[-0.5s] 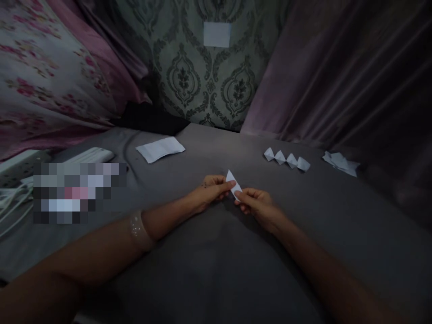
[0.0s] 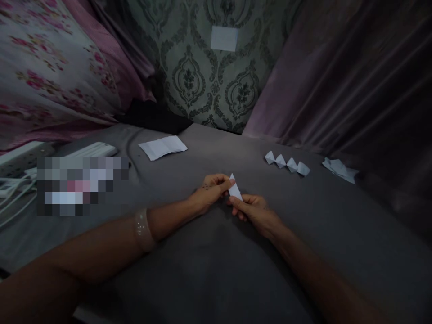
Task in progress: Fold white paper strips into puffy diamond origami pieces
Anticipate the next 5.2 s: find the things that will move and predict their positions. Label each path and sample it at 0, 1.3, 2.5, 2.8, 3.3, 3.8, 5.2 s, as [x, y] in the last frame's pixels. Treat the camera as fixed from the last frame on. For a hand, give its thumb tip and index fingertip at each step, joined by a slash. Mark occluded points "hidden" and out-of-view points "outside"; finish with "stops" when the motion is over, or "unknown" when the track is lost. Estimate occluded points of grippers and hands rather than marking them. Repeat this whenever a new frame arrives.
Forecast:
white folded paper diamond: [235, 189] [236, 190] [233, 203] [233, 204] [237, 208] [229, 187] [227, 192]
left hand: [239, 181]/[233, 190] [237, 184]/[233, 181] [237, 191]/[239, 191] [240, 190]/[238, 192] [242, 194]/[240, 196] [226, 176]/[229, 174] [229, 181]/[231, 186]
right hand: [228, 197]/[229, 207] [232, 201]/[228, 201] [238, 197]/[234, 206] [238, 197]/[233, 205] [243, 192]/[237, 194] [245, 195]/[242, 195] [235, 213]/[225, 212]

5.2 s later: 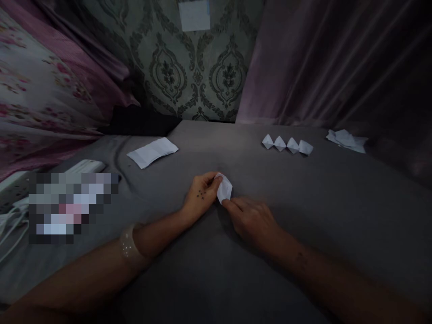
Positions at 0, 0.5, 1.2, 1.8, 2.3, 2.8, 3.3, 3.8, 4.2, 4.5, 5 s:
white folded paper diamond: [224, 188] [230, 198] [232, 196] [231, 195] [231, 196] [228, 188] [230, 185] [224, 184] [222, 183] [242, 163] [256, 139]
left hand: [224, 176]/[227, 181] [230, 184]/[236, 184] [230, 193]/[228, 198] [228, 192]/[226, 199] [228, 195]/[226, 198] [224, 183]/[221, 187] [229, 182]/[225, 180] [221, 178]/[221, 186] [219, 177]/[219, 184] [217, 168]/[214, 176] [218, 174]/[216, 181]
right hand: [235, 209]/[225, 210] [234, 192]/[230, 194] [232, 193]/[235, 203] [230, 195]/[234, 199] [230, 199]/[233, 200] [238, 185]/[235, 188] [236, 191]/[231, 196] [222, 205]/[220, 201] [229, 201]/[224, 202] [244, 178]/[240, 179] [258, 148]/[254, 151]

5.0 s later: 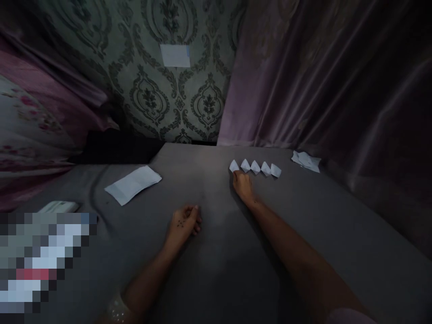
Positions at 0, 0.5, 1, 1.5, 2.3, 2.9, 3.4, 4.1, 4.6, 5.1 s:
white paper sheet: [133, 184] [133, 184] [133, 184] [133, 184] [138, 178] [139, 177] [176, 183] [218, 229] [221, 225] [220, 220]
left hand: [200, 205]/[199, 212] [201, 206]/[199, 212] [199, 207]/[199, 212] [199, 206]/[199, 213] [146, 182]/[138, 173] [144, 185]/[136, 177] [174, 179]/[176, 177] [205, 215]/[203, 209] [196, 240]/[213, 223] [210, 228]/[211, 228]
right hand: [236, 174]/[233, 176] [236, 170]/[233, 171] [234, 181]/[233, 175] [219, 208]/[216, 205] [217, 237]/[209, 229] [216, 238]/[209, 229] [218, 230]/[214, 223] [231, 223]/[233, 208] [231, 222]/[230, 222] [234, 220]/[233, 227]

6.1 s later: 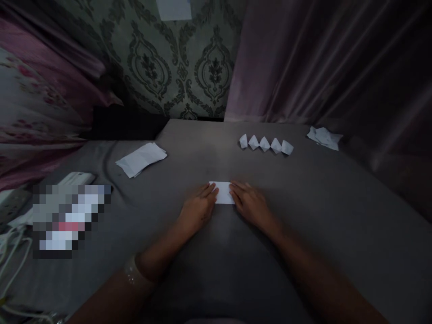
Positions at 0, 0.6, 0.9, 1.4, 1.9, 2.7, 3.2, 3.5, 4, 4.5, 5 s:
left hand: [215, 200]/[220, 191] [209, 203]/[220, 192] [216, 202]/[226, 195] [216, 203]/[224, 200] [218, 195]/[217, 199] [217, 191]/[215, 200] [217, 191]/[215, 198] [217, 191]/[213, 192] [210, 208]/[222, 200] [206, 207]/[219, 202] [218, 195]/[214, 194]
right hand: [232, 192]/[229, 187] [232, 188]/[237, 189] [234, 198]/[236, 199] [230, 214]/[229, 197] [233, 194]/[236, 203] [232, 191]/[237, 199] [232, 191]/[238, 199] [232, 191]/[238, 196] [233, 206]/[224, 197] [224, 212]/[225, 199] [233, 199]/[236, 205]

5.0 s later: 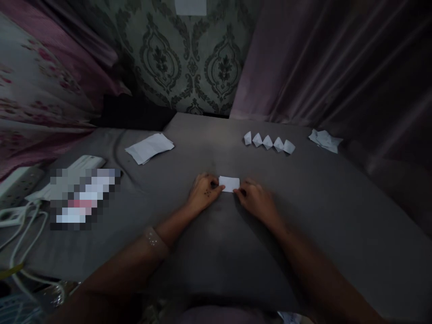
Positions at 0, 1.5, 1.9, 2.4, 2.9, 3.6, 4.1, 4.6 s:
white paper sheet: [229, 184] [218, 181] [217, 180] [218, 180] [218, 180] [218, 180] stops
left hand: [222, 186]/[219, 185] [216, 195]/[222, 193] [217, 191]/[218, 194] [215, 188]/[216, 192] [216, 188]/[215, 192] [216, 187]/[215, 192] [216, 191]/[226, 185] [215, 190]/[221, 182]
right hand: [236, 191]/[238, 196] [229, 193]/[223, 188] [230, 184]/[226, 187] [229, 184]/[229, 187] [229, 183]/[229, 187] [229, 182]/[229, 187] [234, 181]/[233, 185] [216, 202]/[219, 188]

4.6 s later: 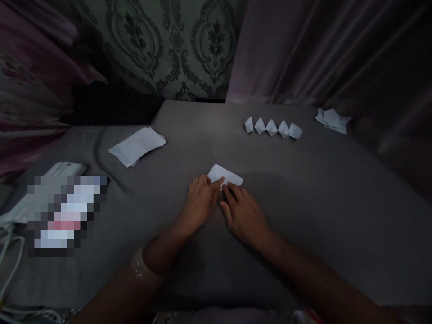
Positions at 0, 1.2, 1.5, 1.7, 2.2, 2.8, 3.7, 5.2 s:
left hand: [218, 189]/[224, 178] [217, 184]/[212, 170] [214, 182]/[210, 169] [215, 194]/[220, 182] [223, 189]/[226, 187] [226, 179]/[225, 182] [225, 179]/[219, 181] [217, 174]/[216, 177]
right hand: [221, 203]/[223, 187] [227, 185]/[225, 183] [230, 179]/[225, 179] [239, 186]/[224, 183] [243, 191]/[228, 188] [246, 190]/[229, 187] [245, 192]/[226, 187] [238, 189]/[229, 190]

